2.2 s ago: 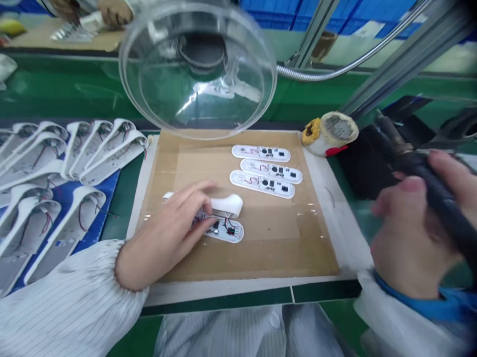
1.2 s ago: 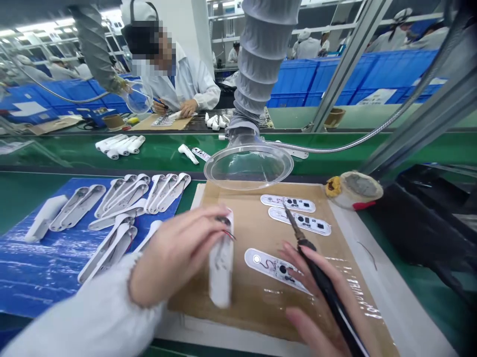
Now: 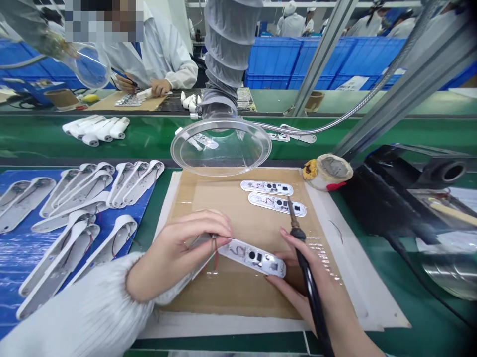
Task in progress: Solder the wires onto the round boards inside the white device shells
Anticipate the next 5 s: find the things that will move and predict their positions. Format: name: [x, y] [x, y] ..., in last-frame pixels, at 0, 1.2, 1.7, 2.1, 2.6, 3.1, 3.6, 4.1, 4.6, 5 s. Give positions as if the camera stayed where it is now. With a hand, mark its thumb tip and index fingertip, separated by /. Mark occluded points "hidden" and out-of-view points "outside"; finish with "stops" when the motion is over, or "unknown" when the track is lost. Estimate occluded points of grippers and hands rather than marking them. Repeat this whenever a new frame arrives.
black soldering iron: [306, 270] [344, 281] [327, 282] [328, 282] [329, 283] [298, 282] [273, 280] [273, 273] [328, 283] [324, 287]
oval white plate with circuit board: [252, 258] [224, 261] [221, 261] [221, 261] [222, 261] [222, 260] [221, 264] [217, 262] stops
white device shell with wires: [186, 273] [217, 238] [216, 239] [217, 239] [217, 238] [216, 238] [212, 240] stops
left hand: [223, 235]/[234, 239] [241, 254]/[243, 262] [242, 256]/[242, 263] [243, 257]/[242, 262] [246, 256]/[245, 260] [243, 255]/[245, 259] [243, 271]/[249, 273] [236, 267]/[238, 271] [238, 264]/[238, 268] [238, 264]/[239, 268]
right hand: [277, 271]/[283, 234] [324, 263]/[311, 265] [306, 267]/[296, 267] unknown

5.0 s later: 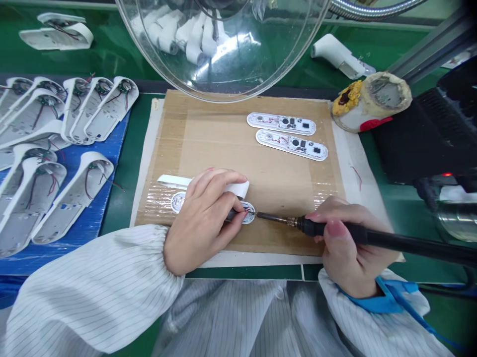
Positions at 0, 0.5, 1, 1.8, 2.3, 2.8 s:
black soldering iron: [354, 234] [372, 232] [361, 237] [351, 241] [358, 238] [351, 243]
right hand: [319, 220]/[312, 221] [350, 213]/[337, 219] [328, 223]/[317, 225] [321, 225]/[311, 226] [332, 221]/[318, 225] [316, 229]/[307, 230]

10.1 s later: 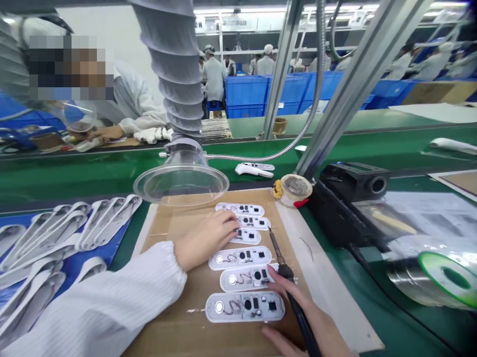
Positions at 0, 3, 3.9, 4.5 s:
black soldering iron: [293, 297] [251, 326] [250, 307] [280, 300]
oval white plate with circuit board: [247, 222] [240, 212] stops
oval white plate with circuit board: [244, 307] [203, 298] [186, 298] [186, 298]
oval white plate with circuit board: [253, 278] [253, 254] stops
oval white plate with circuit board: [237, 236] [229, 223] stops
white device shell with wires: hidden outside [177, 270] [181, 267]
left hand: [238, 234]/[243, 230] [140, 287]/[147, 286] [203, 293]/[209, 298] [206, 287]/[210, 292]
right hand: [274, 317]/[271, 274] [225, 351]/[235, 292] [229, 299]/[229, 269] [275, 286]/[261, 288]

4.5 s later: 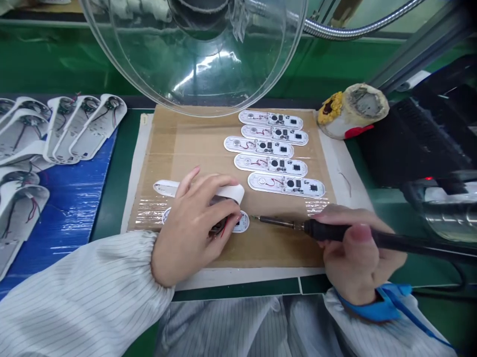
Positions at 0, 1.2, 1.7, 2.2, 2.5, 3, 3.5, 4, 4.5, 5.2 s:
black soldering iron: [358, 236] [343, 251] [349, 245] [356, 237] [299, 235] [274, 237] [382, 239] [343, 256] [362, 256] [375, 253]
left hand: [234, 212]/[238, 218] [234, 213]/[236, 218] [236, 212]/[239, 217] [235, 212]/[240, 215] [225, 224]/[238, 225] [240, 231]/[246, 231] [236, 231]/[236, 231] [232, 231]/[235, 234] [233, 232]/[239, 233] [229, 227]/[238, 228]
right hand: [350, 220]/[319, 220] [320, 238]/[305, 234] unknown

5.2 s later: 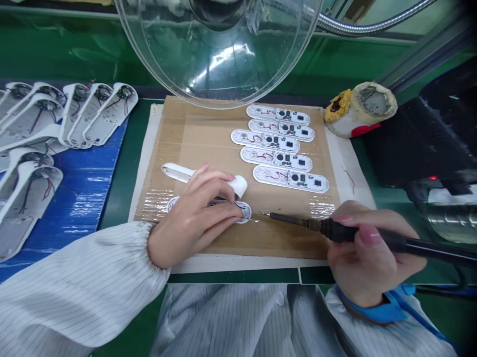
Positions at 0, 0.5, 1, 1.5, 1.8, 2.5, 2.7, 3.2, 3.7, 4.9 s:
black soldering iron: [376, 238] [352, 232] [341, 230] [343, 229] [343, 227] [341, 229] [368, 228] [332, 207] [321, 203] [272, 255]
oval white plate with circuit board: [209, 210] [209, 210] [208, 210] [209, 210] [210, 210] [210, 210] [210, 210] [170, 203] outside hidden
oval white plate with circuit board: [291, 179] [291, 179] [291, 179] [291, 179] [291, 179] [291, 179] [291, 179] [286, 182] [280, 190] [306, 186]
white device shell with wires: [206, 178] [205, 181] [206, 181] [205, 179] [206, 179] [205, 180] [205, 180] [166, 170] outside hidden
white device shell with wires: [112, 114] [112, 114] [112, 114] [112, 114] [112, 114] [112, 114] [112, 114] [112, 114] hidden [180, 236]
left hand: [234, 214]/[242, 215] [234, 211]/[240, 216] [234, 210]/[237, 216] [234, 208]/[237, 215] [237, 205]/[238, 212] [241, 205]/[238, 209] [242, 204]/[239, 208] [149, 153]/[143, 162] unknown
right hand: [354, 223]/[342, 223] [323, 218]/[314, 220] [312, 220]/[305, 219] [324, 215]/[311, 218] [321, 213]/[309, 215] [313, 215]/[305, 216] [360, 214]/[346, 213] [302, 186]/[301, 164] [299, 191]/[300, 168] [233, 279]/[260, 207]

